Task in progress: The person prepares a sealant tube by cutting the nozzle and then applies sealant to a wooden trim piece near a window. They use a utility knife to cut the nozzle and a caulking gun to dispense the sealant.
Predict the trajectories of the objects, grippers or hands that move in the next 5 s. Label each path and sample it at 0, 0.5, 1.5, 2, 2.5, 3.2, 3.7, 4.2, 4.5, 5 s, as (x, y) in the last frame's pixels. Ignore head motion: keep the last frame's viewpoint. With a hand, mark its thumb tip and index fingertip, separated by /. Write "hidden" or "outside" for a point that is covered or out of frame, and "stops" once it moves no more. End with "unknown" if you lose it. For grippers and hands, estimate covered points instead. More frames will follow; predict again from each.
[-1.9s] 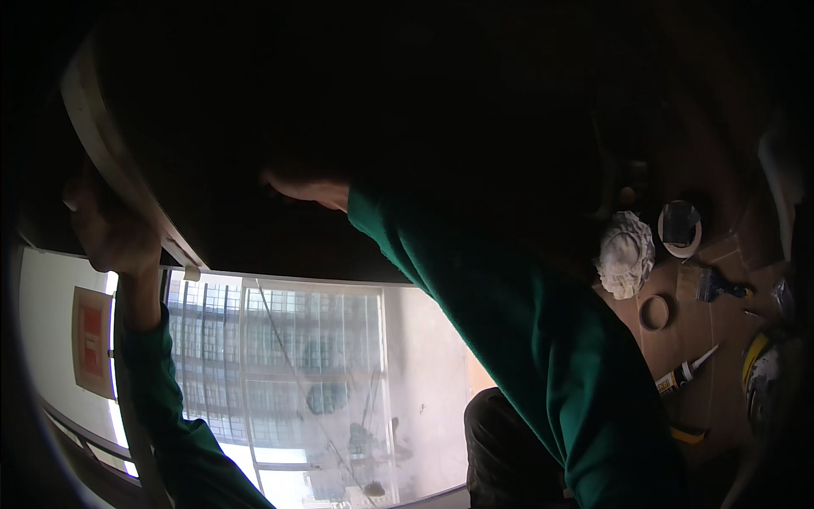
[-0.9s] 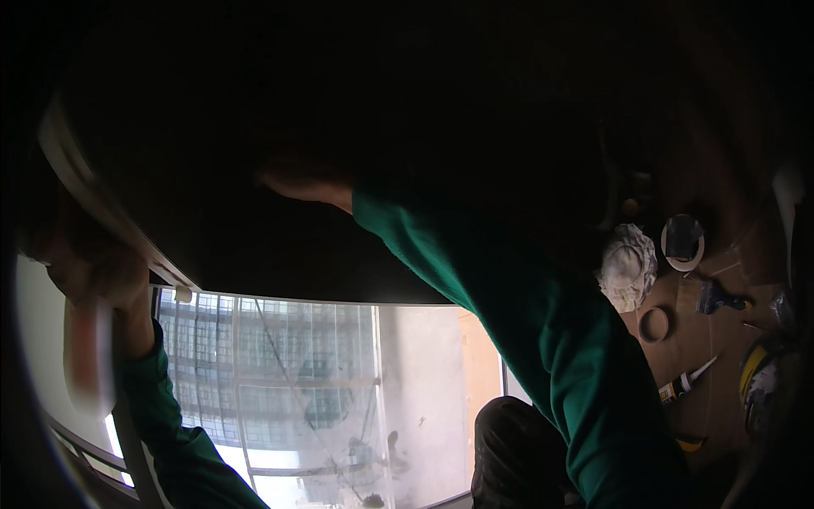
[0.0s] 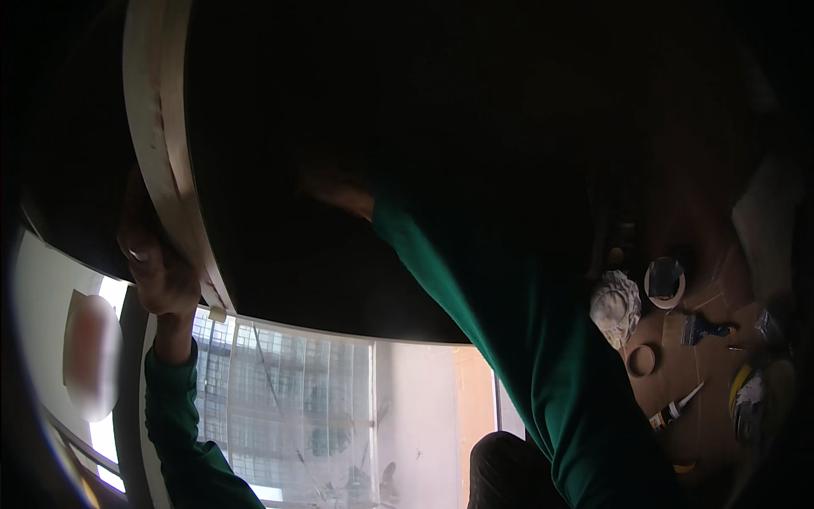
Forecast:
left hand: (135, 252)/(149, 167) (139, 253)/(155, 166) (151, 257)/(163, 168) (153, 263)/(159, 159) (158, 255)/(163, 154) (163, 250)/(163, 156) (160, 237)/(173, 166) (164, 232)/(168, 159) stops
right hand: (307, 185)/(301, 145) (344, 25)/(343, 25) outside outside outside outside outside outside/(274, 25) outside/(286, 6) outside

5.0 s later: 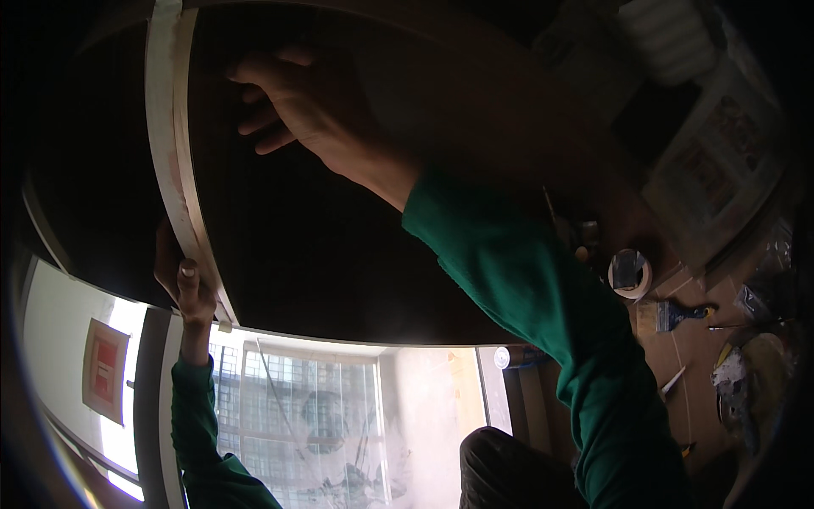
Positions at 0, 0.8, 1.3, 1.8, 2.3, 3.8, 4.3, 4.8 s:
white and yellow sealant tube: (669, 386) (669, 386) (669, 386) (669, 386) (669, 386) (669, 386) (638, 409) (637, 410)
yellow utility knife: (687, 450) (687, 450) (687, 450) (687, 450) (687, 450) (651, 459) (659, 460) (664, 435)
right hand: (231, 69)/(242, 83) (244, 75)/(252, 83) (244, 65)/(258, 85) (240, 63)/(262, 87) (246, 72)/(266, 88) (651, 450)/(653, 439) (667, 442)/(670, 436) (669, 428)/(673, 402)

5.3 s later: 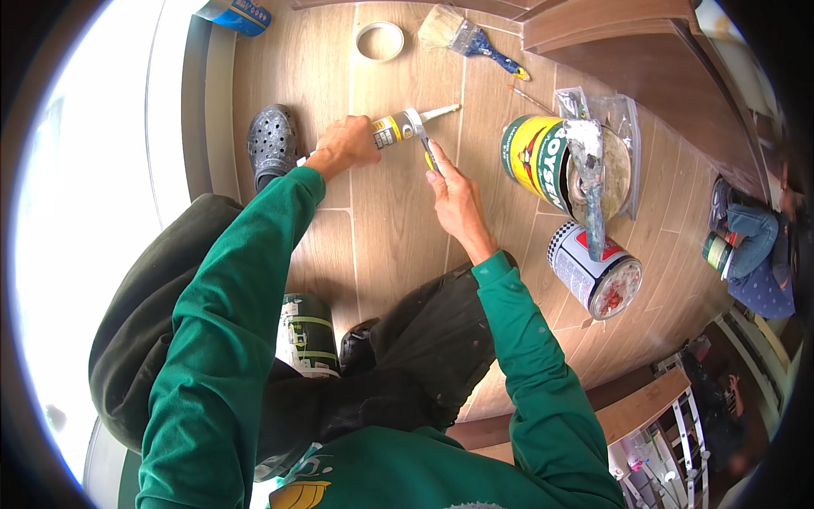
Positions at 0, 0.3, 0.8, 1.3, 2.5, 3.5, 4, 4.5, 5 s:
yellow utility knife: (435, 168) (433, 165) (433, 169) (437, 166) (436, 163) (434, 159) (430, 162) (426, 153) (425, 148)
left hand: (366, 153)/(360, 137) (367, 153)/(362, 138) (369, 153)/(364, 139) (373, 156)/(368, 138) (374, 155)/(366, 138) (372, 147)/(369, 129) (368, 141)/(367, 126) (361, 142)/(356, 137) (363, 129)/(364, 114)

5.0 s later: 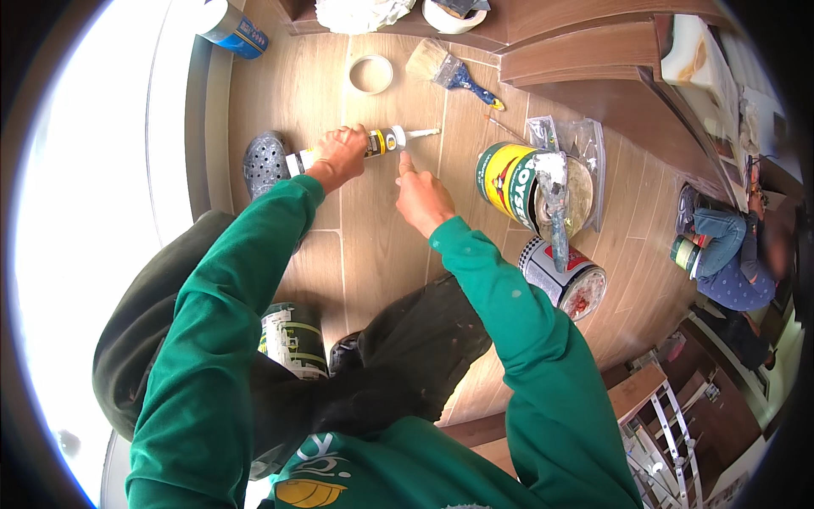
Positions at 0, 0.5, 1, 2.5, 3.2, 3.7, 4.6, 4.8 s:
yellow utility knife: (408, 173) (407, 170) (402, 168) (405, 163) (419, 190) (407, 180) (413, 195) (419, 201)
left hand: (350, 153)/(351, 139) (351, 154)/(351, 141) (348, 151)/(347, 136) (345, 151)/(347, 135) (352, 153)/(360, 139) (350, 153)/(357, 144) (346, 162)/(353, 148) (356, 167)/(359, 154)
right hand: (406, 193)/(409, 155) (400, 185)/(407, 152) (397, 184)/(402, 149) (397, 179)/(404, 143) (399, 180)/(400, 168) (398, 198)/(403, 160) (401, 187)/(412, 195) (402, 192)/(414, 201)

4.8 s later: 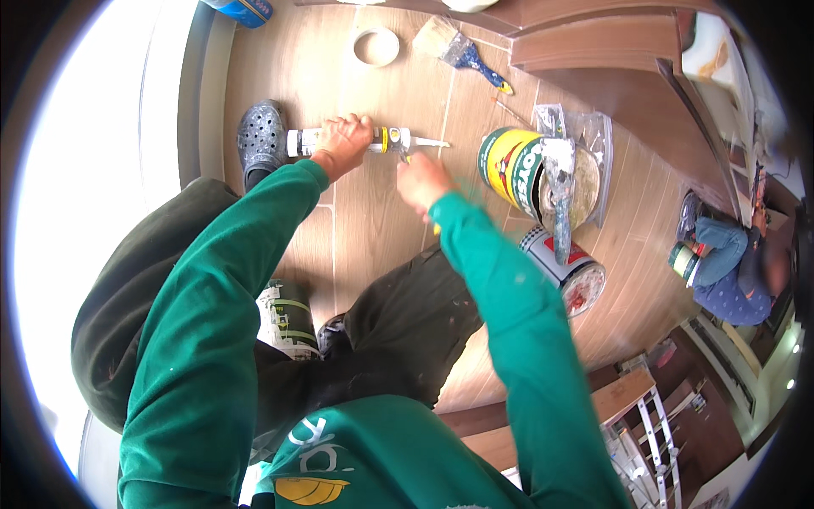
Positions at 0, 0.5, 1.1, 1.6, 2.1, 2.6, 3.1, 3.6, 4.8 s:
white and yellow sealant tube: (350, 140) (348, 149) (348, 154) (352, 156) (352, 158) (354, 158) (354, 159) (358, 165) (358, 166)
yellow utility knife: (416, 182) (413, 192) (408, 197) (414, 205) (414, 201) (412, 196) (412, 195) (415, 202) (410, 210)
left hand: (352, 144)/(357, 131) (351, 154)/(356, 140) (350, 154)/(354, 143) (352, 153)/(356, 144) (355, 156)/(358, 148) (357, 158)/(360, 150) (355, 159)/(359, 150) (360, 165)/(363, 156) (358, 165)/(362, 157)
right hand: (399, 171)/(411, 182) (403, 189)/(414, 192) (398, 197)/(413, 196) (399, 197)/(411, 199) (404, 191)/(418, 192) (399, 192)/(415, 189) (405, 196)/(417, 181) (407, 199)/(415, 193) (406, 216)/(420, 188)

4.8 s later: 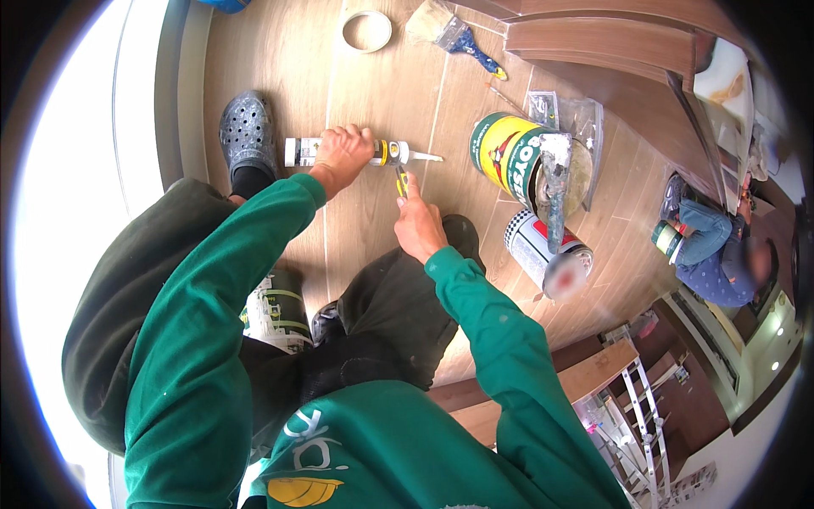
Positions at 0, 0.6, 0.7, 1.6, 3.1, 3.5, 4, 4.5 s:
white and yellow sealant tube: (348, 151) (349, 149) (350, 149) (348, 146) (349, 142) (439, 84) (569, 228) (612, 279)
yellow utility knife: (404, 197) (405, 196) (405, 197) (400, 194) (407, 188) (522, 222) (540, 324) (577, 376)
left hand: (348, 150)/(353, 142) (352, 149)/(358, 140) (353, 148)/(358, 139) (352, 151)/(358, 141) (348, 164)/(348, 145) (444, 135)/(445, 68) (534, 283)/(582, 195) (587, 308)/(631, 262)
right hand: (400, 204)/(413, 175) (401, 207)/(411, 173) (400, 205)/(410, 173) (395, 211)/(410, 169) (395, 206)/(418, 165) (502, 229)/(565, 193) (528, 328)/(575, 295) (578, 384)/(600, 347)

